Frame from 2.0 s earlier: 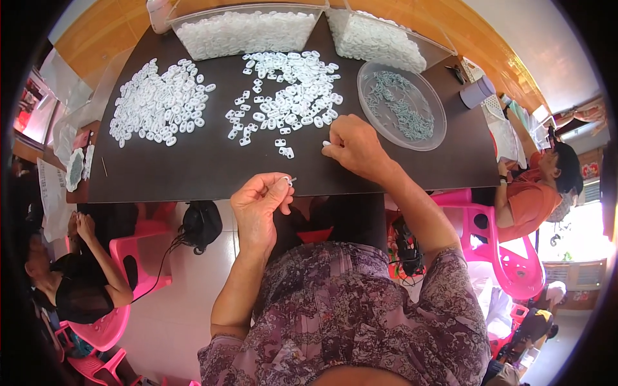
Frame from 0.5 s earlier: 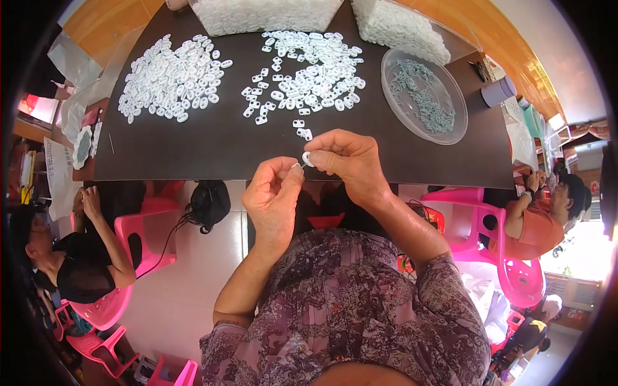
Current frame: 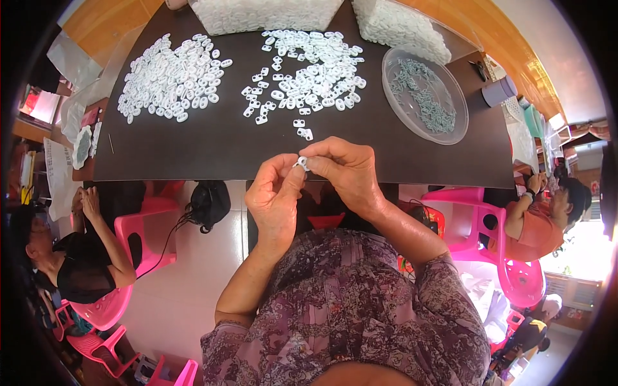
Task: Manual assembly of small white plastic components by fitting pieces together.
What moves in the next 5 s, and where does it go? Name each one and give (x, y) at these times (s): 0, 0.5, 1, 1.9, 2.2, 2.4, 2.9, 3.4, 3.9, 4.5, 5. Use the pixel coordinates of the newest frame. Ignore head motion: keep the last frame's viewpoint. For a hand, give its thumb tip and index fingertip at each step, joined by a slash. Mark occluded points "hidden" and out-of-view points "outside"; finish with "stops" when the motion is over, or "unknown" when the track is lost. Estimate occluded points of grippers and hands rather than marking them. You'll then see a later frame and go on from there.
white oval plastic frame: (303, 161) (305, 165) (302, 165) (304, 168) (301, 171) (297, 176) (293, 183) (292, 183) (324, 150) hidden hidden
white two-hole plastic insert: (297, 165) (302, 167) (305, 171) (305, 171) (302, 177) (298, 182) (296, 189) (293, 185) (324, 150) hidden hidden
white two-hole plastic insert: (308, 134) (308, 134) (308, 134) (308, 134) (308, 134) (308, 134) (308, 134) (308, 134) (308, 134) (306, 126) (304, 119)
left hand: (299, 168)/(296, 160) (305, 170)/(302, 154) (298, 168)/(300, 154) (293, 170)/(294, 156) (293, 178)/(294, 162) (290, 181)/(291, 165) (281, 190)/(286, 176) (283, 185)/(286, 178) (290, 165)/(290, 146) (303, 136)/(307, 129) (304, 133)/(303, 129)
right hand: (311, 160)/(306, 153) (316, 162)/(309, 157) (311, 178)/(306, 162) (305, 180)/(310, 159) (300, 185)/(308, 161) (295, 186)/(303, 165) (288, 194)/(297, 174) (285, 190)/(291, 176) (332, 155)/(332, 150) (434, 20)/(439, 13) (405, 103)/(403, 99)

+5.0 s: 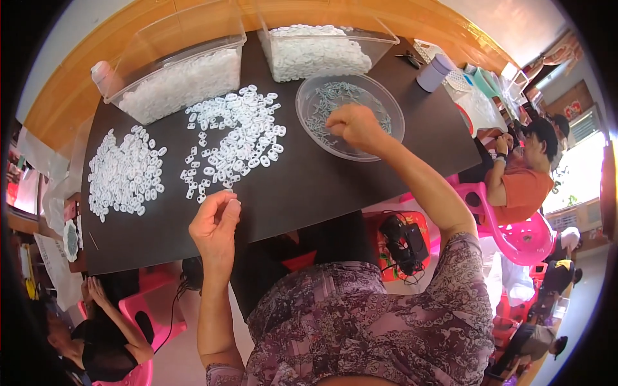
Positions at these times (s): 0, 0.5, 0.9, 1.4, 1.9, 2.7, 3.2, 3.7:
white two-hole plastic insert: (230, 192) (252, 215) (246, 216) (246, 215) (249, 218) (253, 225) (250, 223) (247, 222)
left hand: (236, 202)/(236, 197) (252, 213)/(252, 212) (250, 216)/(246, 209) (246, 214)/(245, 202) (251, 216)/(251, 214) stops
right hand: (333, 130)/(330, 126) (333, 131)/(333, 132) (339, 130)/(336, 124) (345, 127)/(338, 124) (344, 126)/(341, 120) (340, 130)/(343, 128) (297, 152)/(295, 142) (286, 159)/(283, 155)

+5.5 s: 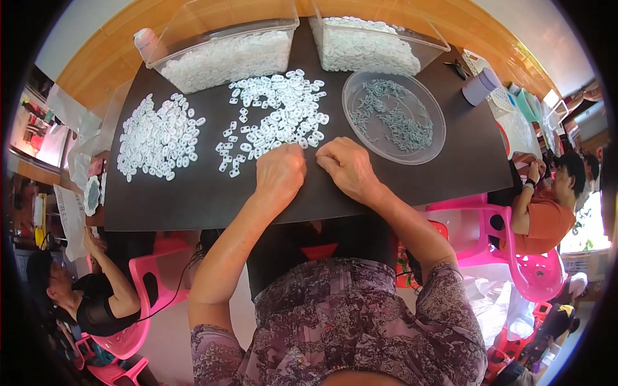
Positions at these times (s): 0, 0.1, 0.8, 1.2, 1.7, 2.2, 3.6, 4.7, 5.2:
small grey metal pin: hidden hidden hidden hidden hidden (292, 161) (274, 194) stops
left hand: (299, 158)/(297, 158) (299, 160)/(295, 160) (286, 165)/(285, 163) (284, 166)/(280, 165) (279, 162)/(276, 161) (271, 173)/(272, 169) (269, 193)/(272, 192) (266, 199)/(269, 197) (260, 196)/(264, 192)
right hand: (322, 159)/(323, 156) (321, 159)/(320, 156) (296, 158)/(295, 159) (293, 161)/(292, 162) (305, 159)/(307, 157) (302, 160)/(300, 162) (280, 190)/(280, 193) (277, 196)/(278, 196) (317, 139)/(311, 133)

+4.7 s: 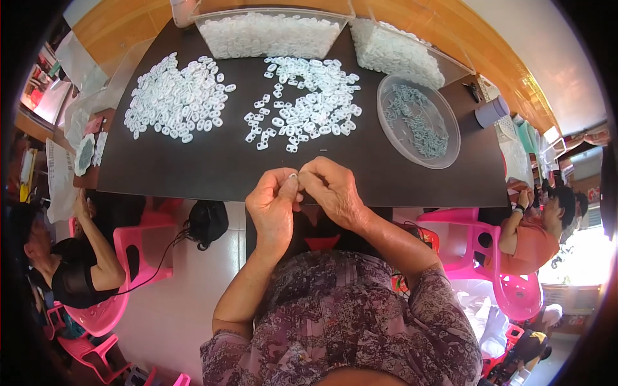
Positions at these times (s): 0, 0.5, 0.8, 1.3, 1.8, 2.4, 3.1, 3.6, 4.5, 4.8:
white oval plastic frame: hidden hidden hidden (327, 142) (328, 143) (309, 169) (301, 172) (296, 178) (297, 180) (301, 181)
right hand: (305, 177)/(305, 176) (349, 129)/(345, 121) (333, 134)/(332, 130) (341, 138)/(332, 135) (332, 145)/(334, 140) (315, 167)/(308, 158) (308, 173)/(302, 164) (306, 177)/(301, 172) (306, 190)/(298, 171) (308, 190)/(303, 173)

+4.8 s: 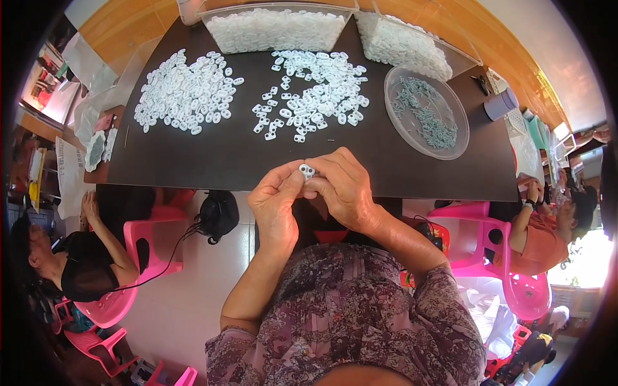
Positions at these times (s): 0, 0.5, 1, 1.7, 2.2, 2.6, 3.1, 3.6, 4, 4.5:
white two-hole plastic insert: (307, 174) (308, 178) (305, 183) (299, 190) (296, 187) (298, 192) (299, 190) (300, 190) (301, 199) (297, 200)
white oval plastic frame: (307, 170) (307, 175) (305, 177) (298, 184) (296, 184) (298, 190) (300, 188) (299, 185) (301, 196) (297, 199)
left hand: (297, 173)/(300, 164) (298, 177)/(300, 165) (299, 184)/(298, 167) (287, 190)/(290, 178) (285, 190)/(288, 180) (287, 196)/(291, 185) (289, 192)/(294, 186) (286, 189)/(293, 182) (289, 203)/(294, 193) (292, 205)/(290, 195)
right hand: (315, 179)/(309, 162) (310, 184)/(311, 170) (308, 188)/(314, 167) (298, 192)/(304, 173) (297, 190)/(301, 178) (296, 195)/(301, 185) (299, 188)/(302, 185) (295, 190)/(302, 178) (297, 204)/(305, 184) (295, 200)/(301, 189)

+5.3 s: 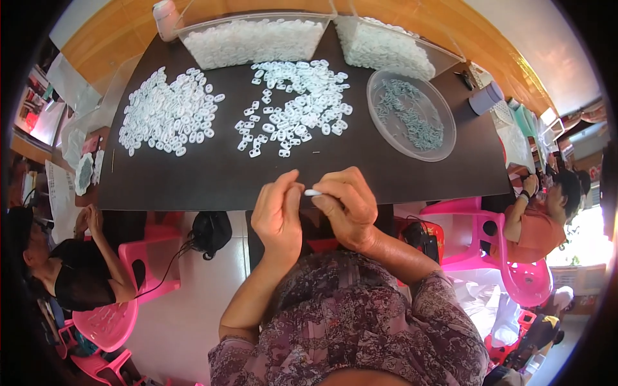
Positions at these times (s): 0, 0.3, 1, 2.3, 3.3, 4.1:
white two-hole plastic insert: (312, 192) (371, 132) hidden hidden hidden hidden
white oval plastic frame: (312, 192) (371, 132) hidden hidden hidden hidden
white two-hole plastic insert: (284, 152) (284, 152) (284, 152) hidden (284, 190) (278, 192)
small grey metal pin: (316, 152) (316, 152) (316, 152) hidden (290, 190) (283, 191)
left hand: (295, 187)/(295, 173) (312, 161)/(316, 157) (299, 179)/(303, 170) (287, 166)/(283, 160) (286, 189)/(287, 188) (281, 192)/(284, 191)
right hand: (322, 193)/(322, 185) (375, 139)/(380, 126) (332, 141)/(331, 133) (312, 155)/(315, 153) (296, 191)/(297, 184) (291, 190)/(289, 184)

